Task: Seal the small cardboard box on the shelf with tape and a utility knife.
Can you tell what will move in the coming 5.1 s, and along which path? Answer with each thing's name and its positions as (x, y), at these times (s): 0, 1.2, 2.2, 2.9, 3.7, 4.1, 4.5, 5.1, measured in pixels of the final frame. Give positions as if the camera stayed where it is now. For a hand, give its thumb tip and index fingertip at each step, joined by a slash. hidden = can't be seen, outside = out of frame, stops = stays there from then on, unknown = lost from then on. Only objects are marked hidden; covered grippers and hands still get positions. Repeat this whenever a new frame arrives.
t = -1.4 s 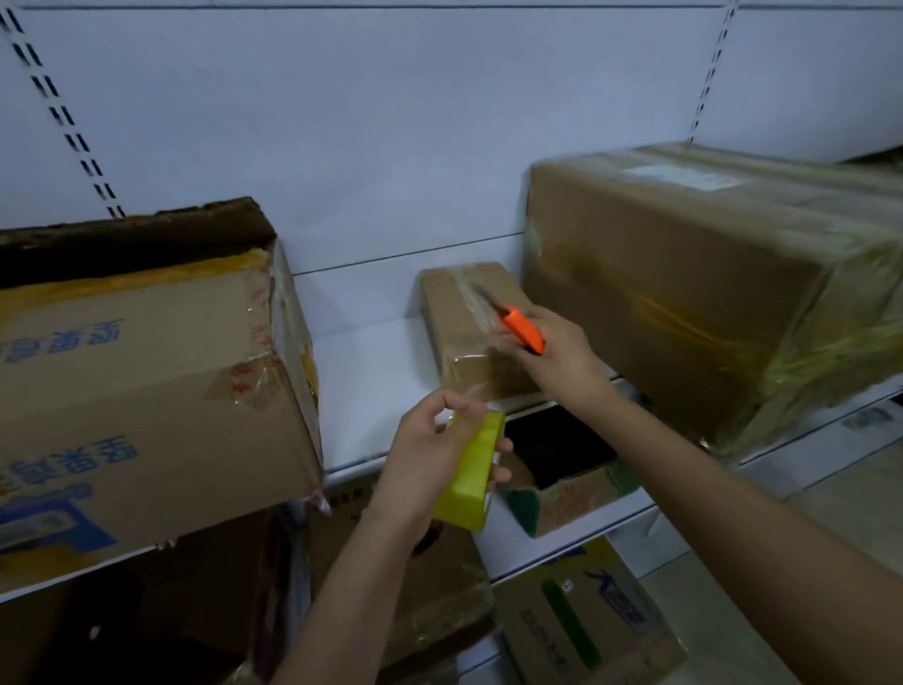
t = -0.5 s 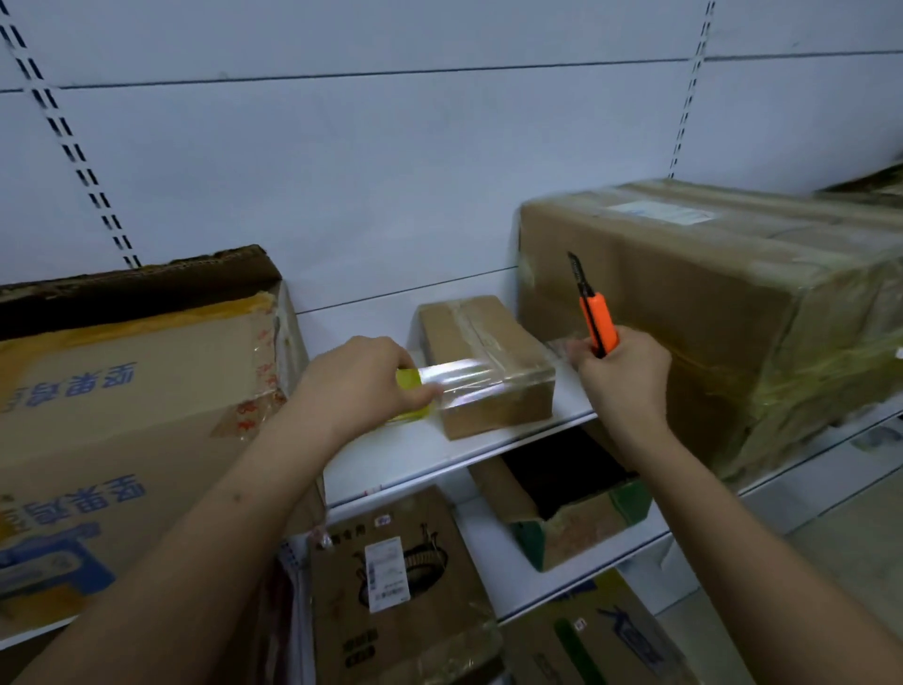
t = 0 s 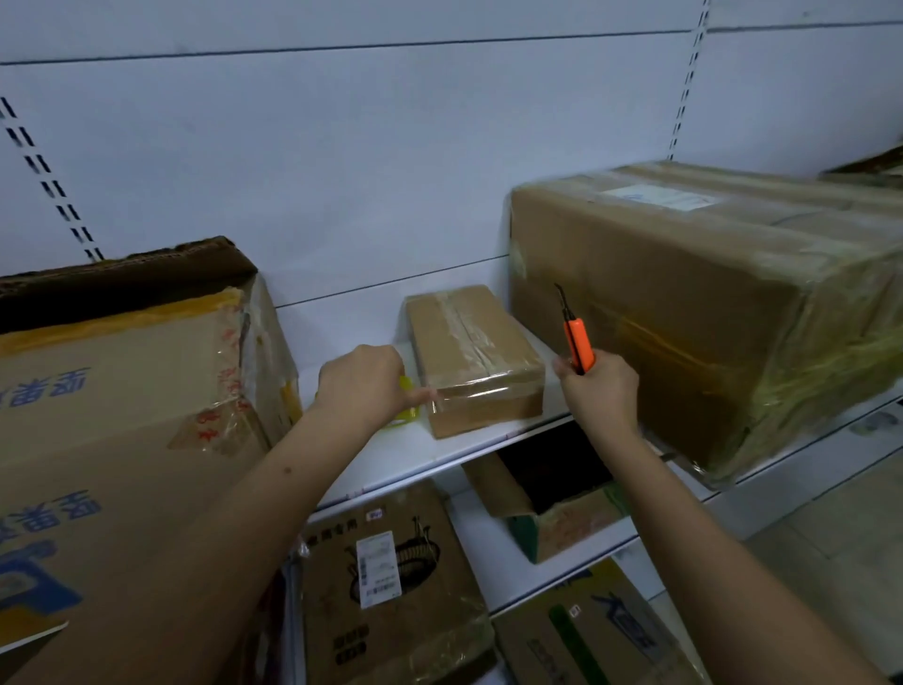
yellow tape roll: (404, 403) (356, 410) (424, 413) (395, 433) (405, 437) (411, 437) (399, 448) (378, 462)
orange utility knife: (578, 343) (565, 353) (506, 355) (467, 442) (526, 397) (488, 379) (547, 350) (497, 326)
small cardboard box: (474, 357) (470, 353) (478, 340) (447, 353) (447, 353) (453, 350) (444, 358) (420, 387)
left hand: (441, 389)/(391, 390) (459, 388)/(474, 348) (456, 399)/(442, 373) (430, 406)/(433, 414) (437, 387)/(437, 396) (431, 378)/(437, 387) (417, 387)/(426, 394) (389, 392)/(399, 406)
right hand: (558, 357)/(565, 374) (538, 350)/(543, 368) (480, 359)/(495, 346) (455, 452)/(466, 482) (494, 410)/(517, 430) (464, 382)/(487, 354) (525, 344)/(538, 383) (475, 339)/(500, 352)

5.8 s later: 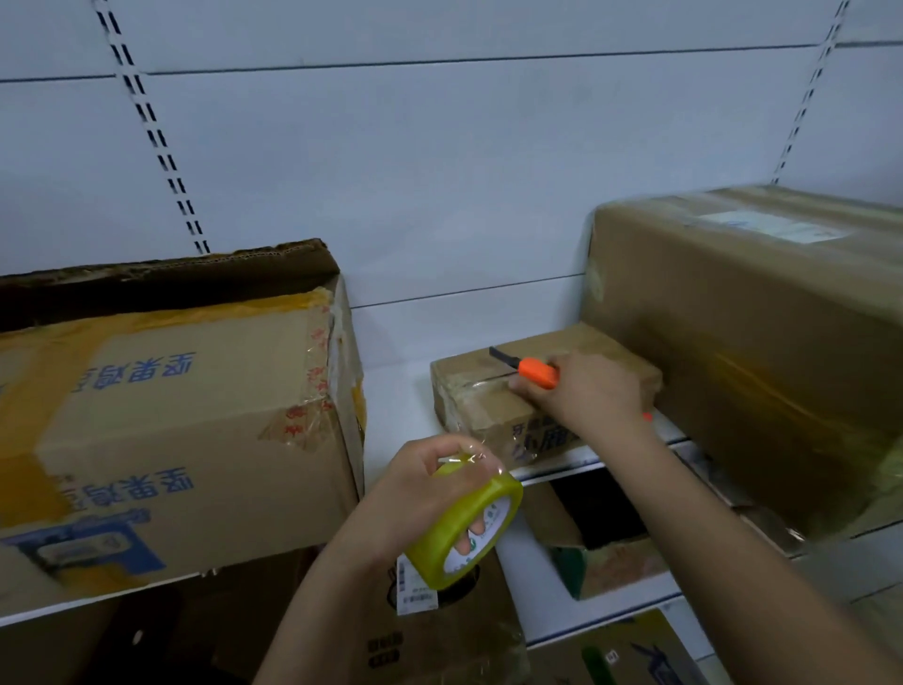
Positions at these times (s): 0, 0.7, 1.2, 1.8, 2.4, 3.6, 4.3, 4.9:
yellow tape roll: (464, 525) (469, 540) (449, 528) (505, 485) (463, 436) (494, 414) (476, 433) (486, 455)
orange utility knife: (540, 373) (558, 376) (526, 398) (606, 386) (701, 389) (668, 392) (642, 370) (574, 365)
small cardboard box: (536, 395) (510, 400) (522, 383) (552, 374) (552, 376) (552, 376) (551, 371) (554, 365)
left hand: (496, 456)/(499, 474) (505, 466)/(509, 481) (488, 458)/(488, 474) (562, 430)/(554, 441) (529, 412)/(527, 381) (520, 407)/(540, 357) (541, 411)/(555, 363) (546, 428)/(538, 388)
right hand: (509, 378)/(553, 387) (544, 395)/(543, 381) (509, 431)/(508, 378) (584, 402)/(580, 355) (640, 387)/(646, 402) (632, 398)/(657, 397) (616, 368)/(638, 368) (594, 378)/(594, 361)

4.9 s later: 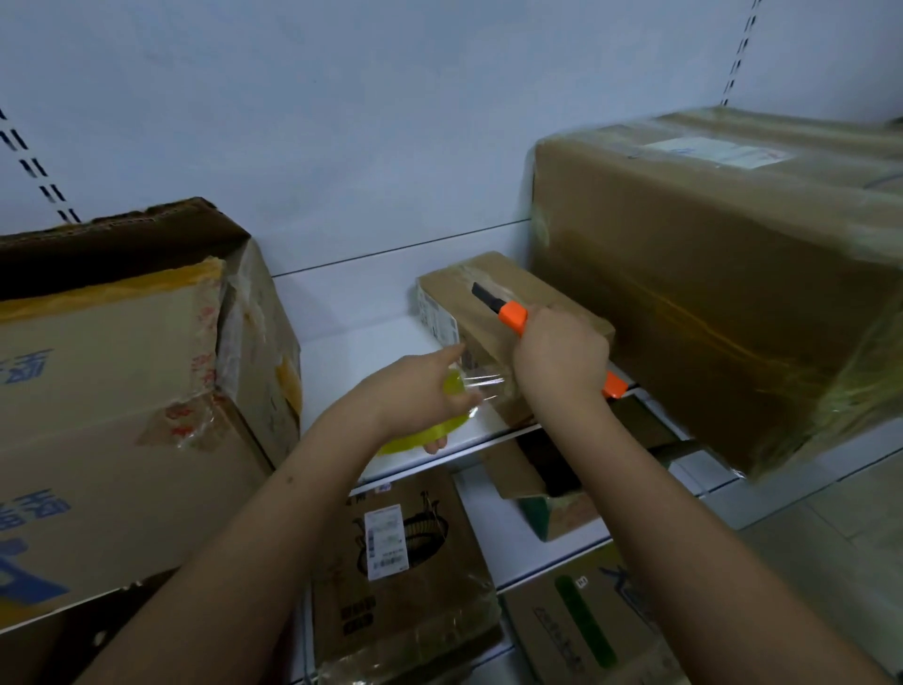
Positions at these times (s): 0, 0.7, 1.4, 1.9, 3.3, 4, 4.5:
yellow tape roll: (427, 425) (408, 423) (378, 441) (379, 449) (521, 434) (571, 440) (606, 437)
orange utility knife: (518, 319) (585, 325) (531, 382) (471, 361) (593, 338) (646, 358) (703, 360)
small cardboard box: (497, 322) (492, 338) (492, 338) (498, 327) (513, 314) (485, 303) (479, 274)
left hand: (488, 391)/(480, 348) (461, 388)/(457, 400) (431, 392)/(429, 404) (416, 387)/(420, 402) (511, 351)/(497, 394) (520, 241)/(443, 247) (395, 311)/(441, 293)
right hand: (539, 332)/(539, 314) (564, 317)/(566, 341) (487, 384)/(509, 399) (458, 376)/(483, 344) (565, 340)/(562, 357) (602, 341)/(584, 334) (649, 346)/(633, 328)

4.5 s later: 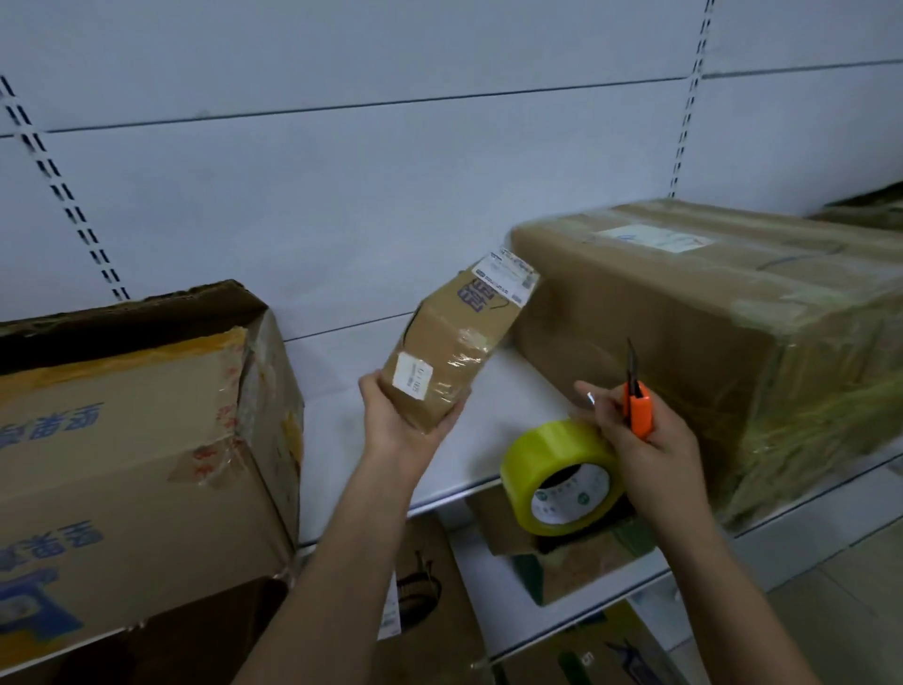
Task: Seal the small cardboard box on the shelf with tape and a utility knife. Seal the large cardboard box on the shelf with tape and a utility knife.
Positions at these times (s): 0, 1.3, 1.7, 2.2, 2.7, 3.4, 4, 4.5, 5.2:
yellow tape roll: (563, 477) (362, 382) (48, 241) (159, 244) (250, 292) (260, 320) (187, 323) (185, 330) (238, 320)
orange utility knife: (638, 410) (405, 215) (70, 72) (164, 101) (293, 200) (361, 277) (449, 335) (403, 356) (406, 268)
small cardboard box: (459, 339) hidden (292, 323) stops
large cardboard box with blue print: (127, 473) (127, 473) (77, 496) (176, 467) (210, 454) (190, 451) (178, 459) stops
left hand: (388, 370)/(428, 354) (82, 249)/(107, 252) (82, 327)/(62, 272) (182, 359)/(180, 363) (236, 288)/(250, 295) (242, 321)/(223, 298) (157, 297)/(197, 259) (143, 312)/(185, 268) (204, 318)/(203, 328)
right hand: (594, 399)/(581, 383) (352, 232)/(373, 257) (23, 81)/(67, 120) (138, 110)/(156, 136) (266, 195)/(267, 212) (324, 277)/(333, 279) (415, 324)/(416, 335) (384, 368)/(390, 386) (384, 271)/(399, 278)

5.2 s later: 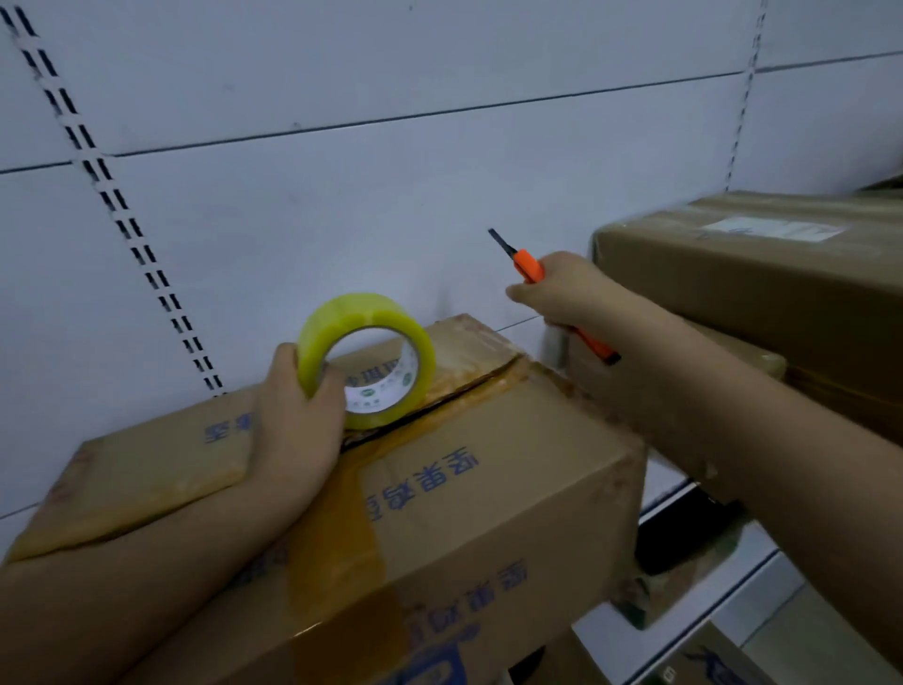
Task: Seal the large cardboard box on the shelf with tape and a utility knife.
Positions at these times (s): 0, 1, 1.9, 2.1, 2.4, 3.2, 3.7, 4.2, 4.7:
yellow tape roll: (365, 362) (133, 442) outside outside outside outside outside outside outside
orange utility knife: (543, 282) (498, 310) (485, 315) (476, 318) (458, 325) (321, 396) (100, 461) outside outside
left hand: (328, 363)/(327, 375) (91, 410)/(183, 354) outside/(100, 477) outside/(99, 522) outside/(98, 513) outside/(104, 500) outside/(86, 489) (91, 621)/(77, 555) (4, 608)/(47, 606)
right hand: (511, 288)/(538, 295) (524, 312)/(529, 306) (523, 320)/(522, 316) (516, 318)/(516, 313) (491, 323)/(496, 311) (339, 368)/(336, 359) (200, 420)/(199, 407) (99, 469)/(102, 446) (88, 464)/(101, 459)

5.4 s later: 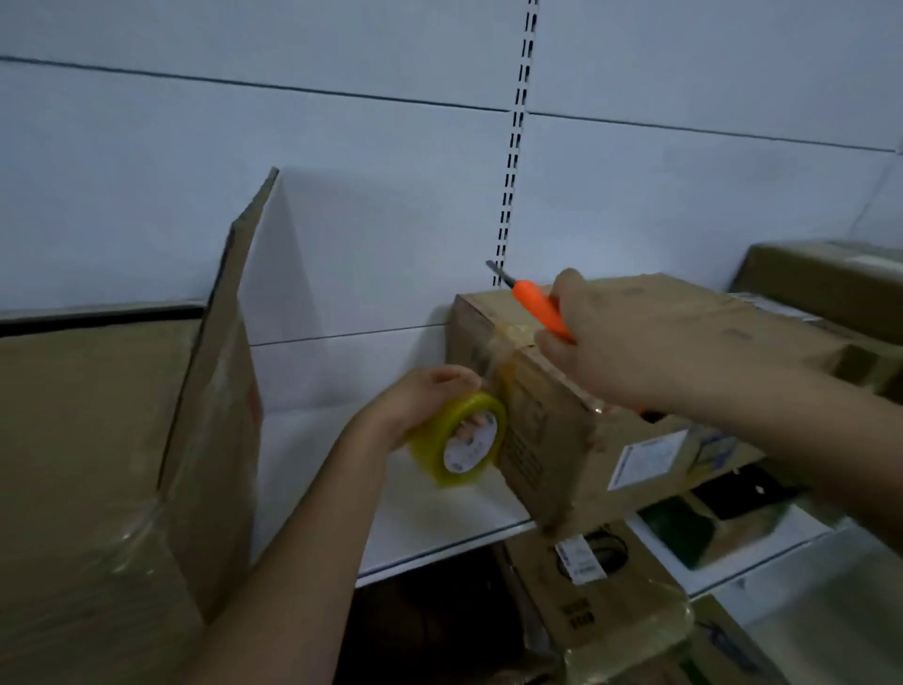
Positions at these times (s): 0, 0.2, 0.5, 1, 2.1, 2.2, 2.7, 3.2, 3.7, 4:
yellow tape roll: (459, 436) (456, 437) (461, 440) (447, 460) (348, 454) (355, 449) (458, 359) (459, 336) (449, 331) (444, 339)
orange utility knife: (539, 306) (477, 354) (511, 381) (484, 288) (407, 435) (406, 449) (410, 462) stops
left hand: (477, 378)/(486, 391) (476, 383)/(486, 398) (490, 383)/(492, 390) (469, 409)/(469, 416) (352, 390)/(357, 395) (361, 384)/(365, 389) (484, 316)/(490, 312) (475, 299)/(450, 275) (457, 311)/(430, 282) (454, 331)/(422, 314)
right hand: (545, 336)/(567, 318) (506, 377)/(509, 390) (522, 411)/(525, 398) (489, 317)/(511, 298) (408, 437)/(422, 453) (396, 430)/(416, 444) (474, 287)/(480, 284) (474, 255)/(481, 261) (449, 270)/(457, 274) (452, 280)/(456, 288)

